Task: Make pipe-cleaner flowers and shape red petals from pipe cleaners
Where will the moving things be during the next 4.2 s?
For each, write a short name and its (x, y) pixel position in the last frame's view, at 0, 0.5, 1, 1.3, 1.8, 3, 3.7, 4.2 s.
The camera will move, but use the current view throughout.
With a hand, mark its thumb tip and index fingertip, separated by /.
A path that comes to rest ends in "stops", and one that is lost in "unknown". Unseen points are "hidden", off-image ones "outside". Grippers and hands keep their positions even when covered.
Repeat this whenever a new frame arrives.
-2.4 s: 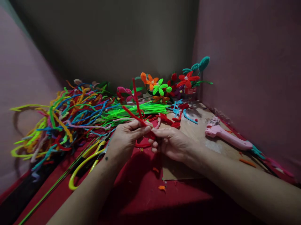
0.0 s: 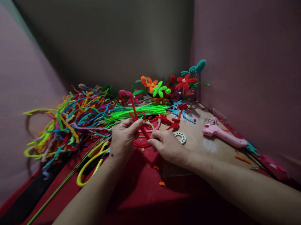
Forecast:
red pipe cleaner: (140, 127) (143, 123) (152, 122) (159, 118) (159, 116) (163, 124) (158, 118) (158, 120)
left hand: (144, 121)/(144, 124) (149, 126)/(148, 130) (144, 118)/(142, 119) (159, 131)/(159, 134) (158, 132)/(158, 134) (164, 138)/(157, 143) (162, 134)/(161, 138) (163, 134)/(162, 135)
right hand: (148, 140)/(155, 146) (149, 139)/(156, 145) (151, 132)/(154, 137) (156, 125)/(157, 125) (155, 127)/(156, 126) (162, 120)/(164, 119) (158, 123)/(159, 125) (158, 123)/(159, 125)

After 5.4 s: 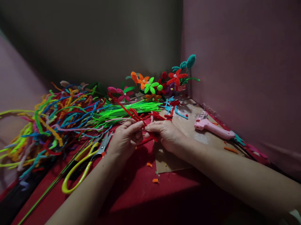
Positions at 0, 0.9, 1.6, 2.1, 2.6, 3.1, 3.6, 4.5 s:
left hand: (144, 123)/(142, 125) (142, 126)/(145, 120) (143, 127)/(145, 119) (143, 127)/(145, 121) (140, 125)/(137, 114) (140, 125)/(139, 122) (141, 125)/(142, 122) (142, 131)/(144, 131)
right hand: (145, 129)/(148, 133) (144, 130)/(145, 131) (144, 128)/(145, 133) (144, 129)/(145, 132) (144, 128)/(145, 131) (145, 127)/(146, 129) (145, 128)/(146, 130) (144, 136)/(145, 138)

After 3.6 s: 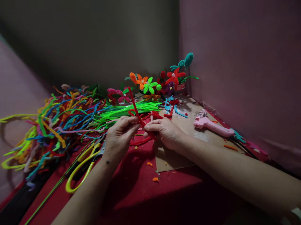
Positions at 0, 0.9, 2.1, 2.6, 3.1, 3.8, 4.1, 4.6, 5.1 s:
red pipe cleaner: (142, 122) (138, 126) (140, 131) (138, 128) (137, 122) (134, 130) (130, 133) (140, 120) (146, 125)
left hand: (140, 125)/(141, 122) (141, 131)/(144, 131) (141, 136)/(140, 139) (142, 136)/(139, 138) (137, 129)/(140, 126) (143, 129)/(136, 136) (144, 124)/(137, 131) (143, 124)/(142, 130) (142, 129)/(142, 134)
right hand: (144, 128)/(145, 130) (143, 136)/(144, 138) (143, 140)/(145, 143) (146, 133)/(147, 139) (145, 128)/(143, 131) (147, 130)/(146, 137) (149, 125)/(147, 131) (147, 126)/(148, 134) (149, 127)/(151, 135)

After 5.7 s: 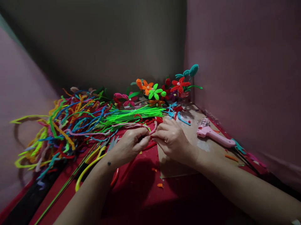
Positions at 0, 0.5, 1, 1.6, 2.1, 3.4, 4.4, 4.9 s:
red pipe cleaner: (150, 137) (155, 138) (156, 147) (152, 135) (151, 136) (151, 137) (152, 141) (151, 149)
left hand: (151, 137)/(148, 145) (153, 135)/(153, 140) (155, 132)/(154, 135) (151, 130)/(150, 131) (149, 130)/(150, 133) (152, 131)/(152, 134) (149, 129)/(148, 135) (152, 130)/(150, 136)
right hand: (155, 137)/(152, 139) (156, 141)/(159, 145) (153, 137)/(156, 141) (152, 142)/(155, 147) (151, 140)/(153, 146) (151, 142)/(149, 148) (150, 144)/(151, 152) (151, 144)/(155, 148)

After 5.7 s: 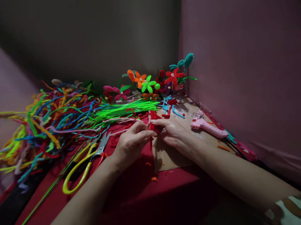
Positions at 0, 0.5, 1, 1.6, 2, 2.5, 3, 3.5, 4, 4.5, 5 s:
red pipe cleaner: (153, 127) (151, 130) (149, 129) (149, 128) (150, 128) (150, 127) (149, 127) (152, 125) (147, 126) (149, 125) (150, 123)
left hand: (150, 137)/(157, 135) (146, 136)/(150, 133) (146, 137)/(148, 137) (148, 136)/(146, 138) (150, 138)/(149, 138) (153, 139)/(151, 139) (143, 132)/(146, 130) (148, 139)/(153, 136) (147, 131)/(144, 138) (149, 134)/(149, 134) (153, 131)/(147, 126)
right hand: (151, 123)/(153, 121) (149, 127)/(154, 126) (147, 130)/(150, 130) (148, 132)/(147, 133) (149, 135)/(151, 135) (147, 132)/(150, 132) (148, 127)/(151, 127) (149, 130)/(150, 130) (148, 128)/(149, 128) (148, 129)/(150, 129) (150, 127)/(151, 124)

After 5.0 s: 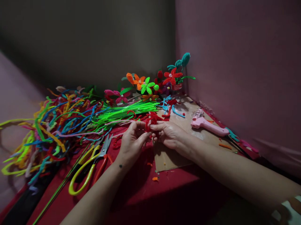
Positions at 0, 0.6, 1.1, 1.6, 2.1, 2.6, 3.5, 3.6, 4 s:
left hand: (153, 132)/(147, 127) (154, 137)/(148, 128) (150, 142)/(150, 141) (153, 134)/(151, 136) (149, 130)/(148, 138) (142, 128)/(142, 132) (146, 133)/(145, 134) stops
right hand: (149, 128)/(150, 125) (150, 121)/(152, 122) (149, 121)/(150, 123) (152, 119)/(151, 121) (149, 123)/(148, 122) (145, 130)/(146, 132) (150, 129)/(150, 126) (151, 129)/(150, 127) (149, 133)/(148, 130)

